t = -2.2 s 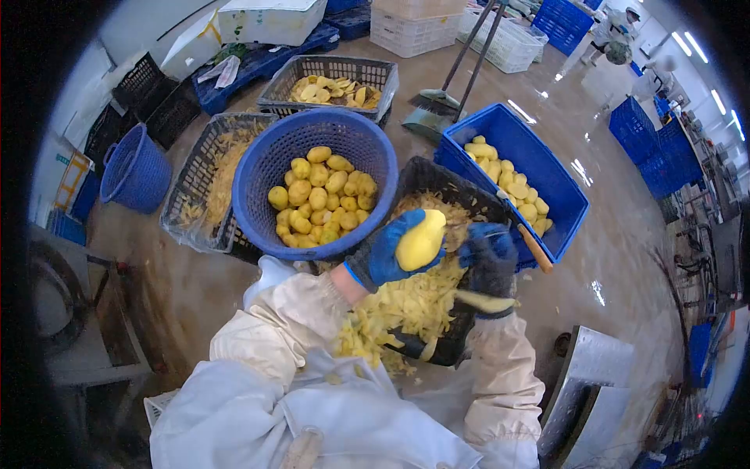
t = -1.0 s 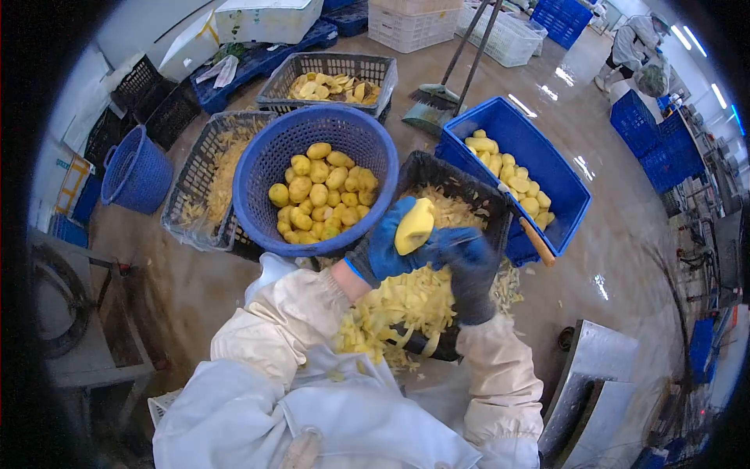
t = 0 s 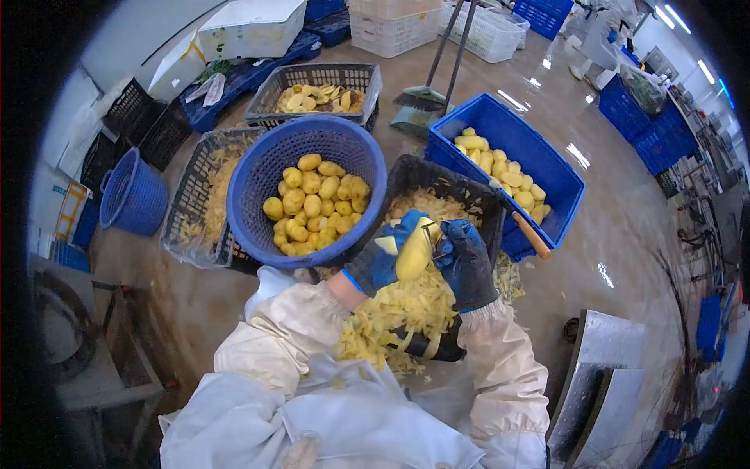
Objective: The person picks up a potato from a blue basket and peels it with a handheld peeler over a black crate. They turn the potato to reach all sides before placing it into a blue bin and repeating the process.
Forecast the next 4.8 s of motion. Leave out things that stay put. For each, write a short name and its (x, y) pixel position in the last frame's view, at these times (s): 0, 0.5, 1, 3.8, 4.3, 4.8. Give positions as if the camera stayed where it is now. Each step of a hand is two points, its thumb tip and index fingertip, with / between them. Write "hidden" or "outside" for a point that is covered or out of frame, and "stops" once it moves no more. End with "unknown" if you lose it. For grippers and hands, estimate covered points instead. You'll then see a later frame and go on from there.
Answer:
metal handheld peeler: (438, 239) (473, 224) (471, 226) (498, 222) (507, 225) (477, 214)
long yellow potato: (416, 250) (412, 243) (415, 253) (451, 214) hidden hidden
left hand: (417, 220)/(435, 219) (419, 218)/(438, 227) (415, 222)/(440, 232) (438, 192)/(456, 193) (367, 209)/(371, 209) (348, 232)/(347, 216)
right hand: (446, 231)/(443, 232) (471, 219)/(471, 220) (462, 225)/(459, 223) (516, 215)/(507, 216) (509, 225)/(510, 214) (485, 214)/(481, 207)

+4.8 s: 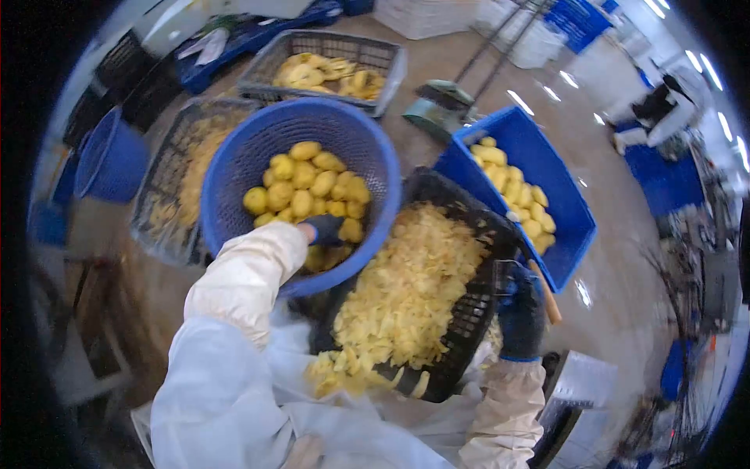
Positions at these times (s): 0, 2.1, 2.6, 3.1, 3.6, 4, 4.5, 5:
metal handheld peeler: (506, 279) (513, 296) (508, 313) (441, 330) (504, 312) (518, 298) (507, 311) (518, 303)
small yellow potato: hidden (451, 332) (446, 309) (444, 304) (445, 321) (448, 325) (443, 305) (448, 308)
left hand: (341, 244)/(340, 223) (457, 313)/(476, 305) (447, 288)/(466, 284) (442, 279)/(469, 292) (454, 320)/(466, 302) (454, 324)/(466, 303) (448, 312)/(462, 283) (446, 278)/(471, 293)
right hand: (514, 281)/(512, 272) (511, 293)/(509, 289) (519, 301)/(516, 298) (455, 332)/(458, 326) (492, 310)/(494, 306) (522, 291)/(516, 290) (523, 305)/(514, 305) (528, 298)/(525, 297)

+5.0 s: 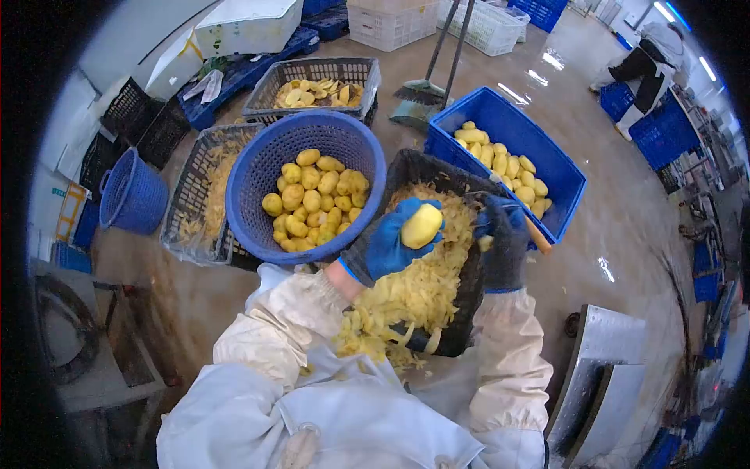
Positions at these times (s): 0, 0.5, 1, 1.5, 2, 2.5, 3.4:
metal handheld peeler: (480, 213) (470, 218) (439, 227) (438, 227) (481, 218) (455, 221) (475, 212)
left hand: (412, 200)/(439, 213) (404, 198)/(430, 205) (417, 207)/(437, 211) (413, 210)/(435, 218) (421, 221)/(436, 223) (409, 197)/(429, 207) (400, 199)/(413, 200)
right hand: (487, 206)/(486, 208) (473, 211)/(473, 211) (461, 212)/(461, 215) (451, 223)/(450, 225) (480, 209)/(475, 211) (463, 216)/(462, 217) (472, 207)/(474, 206)

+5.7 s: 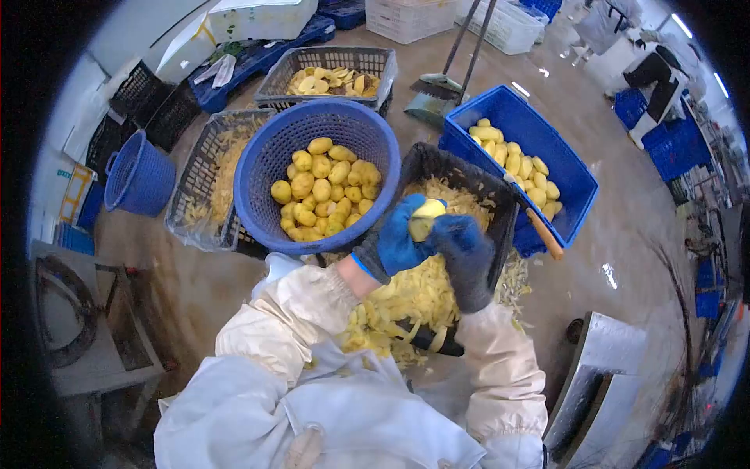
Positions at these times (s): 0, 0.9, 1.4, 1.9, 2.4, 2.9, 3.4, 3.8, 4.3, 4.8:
metal handheld peeler: (431, 222) (461, 230) (507, 217) (518, 224) (479, 216) (471, 223) (471, 220) (441, 230) (526, 221) (442, 225)
small yellow potato: (427, 218) (438, 229) (428, 229) hidden hidden hidden hidden hidden hidden hidden
oval yellow potato: hidden hidden hidden hidden hidden hidden (359, 194) (442, 222) (426, 210) (432, 221)
left hand: (442, 228)/(443, 210) (440, 206)/(451, 207) (433, 209)/(445, 216) (467, 130)/(478, 120) (333, 209)/(327, 201) (334, 239)/(342, 227) (357, 178)/(372, 180) (436, 200)/(461, 207) (413, 185)/(436, 189) (427, 196)/(450, 203)
right hand: (457, 222)/(462, 218) (475, 216)/(470, 221) (512, 210)/(507, 212) (529, 220)/(526, 213) (484, 209)/(481, 202) (474, 217)/(475, 217) (491, 210)/(483, 211) (445, 233)/(451, 229) (528, 203)/(521, 200) (473, 216)/(470, 217)

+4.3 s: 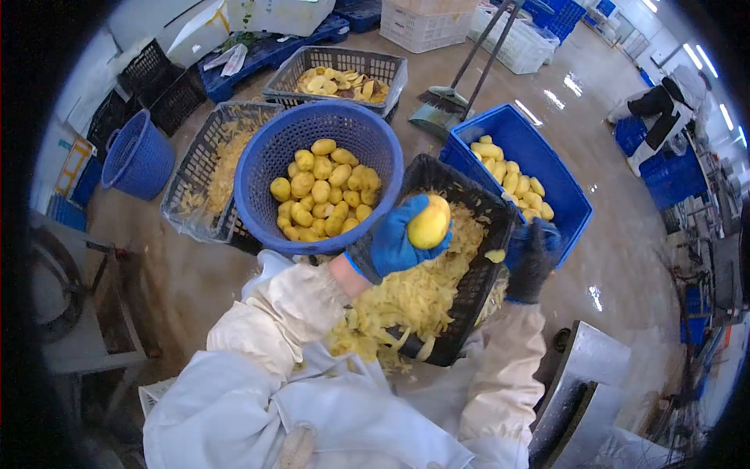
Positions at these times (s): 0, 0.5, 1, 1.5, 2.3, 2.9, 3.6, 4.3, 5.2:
metal handheld peeler: (523, 242) (443, 239) (483, 240) (503, 235) (503, 234) (512, 235) (484, 242) (456, 241) (446, 241)
oval yellow potato: (429, 223) (433, 234) (433, 237) (445, 259) (446, 262) (442, 257) (438, 257) (433, 231) (439, 239)
left hand: (418, 198)/(440, 203) (432, 209)/(452, 218) (431, 212)/(451, 219) (444, 233)/(463, 237) (444, 231)/(468, 250) (443, 226)/(465, 246) (440, 232)/(458, 245) (426, 208)/(447, 219) (434, 210)/(458, 219)
right hand: (526, 224)/(520, 220) (474, 233)/(471, 233) (482, 234)/(484, 233) (502, 226)/(499, 227) (503, 231)/(502, 230) (515, 229)/(517, 227) (477, 240)/(478, 236) (471, 240)/(471, 240) (466, 240)/(466, 239)

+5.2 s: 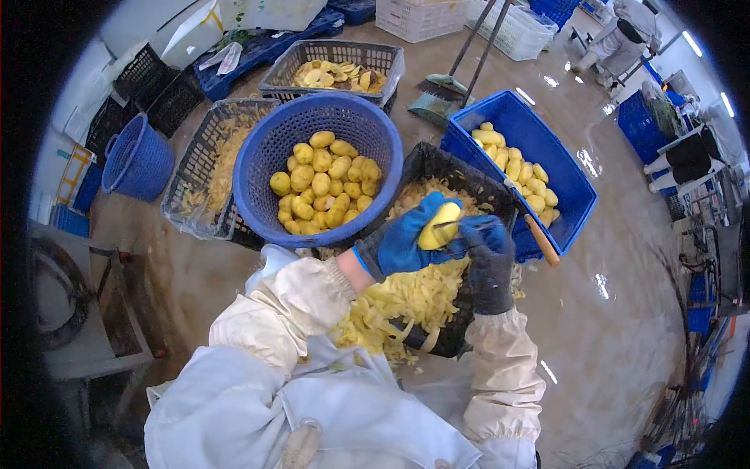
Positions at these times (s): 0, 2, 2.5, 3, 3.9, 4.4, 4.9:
metal handheld peeler: (445, 229) (509, 229) (505, 229) (508, 222) (505, 224) (490, 218) (447, 224)
oval yellow potato: (439, 226) (456, 243) (447, 240) (438, 224) hidden hidden hidden
left hand: (433, 197)/(458, 206) (466, 264)/(475, 206) (441, 207)/(465, 235) (426, 200)/(449, 214) (338, 191)/(339, 188) (334, 227)/(336, 220) (417, 185)/(421, 171)
right hand: (467, 227)/(467, 226) (511, 222)/(509, 222) (510, 215)/(505, 218) (521, 218)/(517, 219) (512, 218)/(509, 207) (491, 218)/(492, 211) (459, 219)/(460, 216)

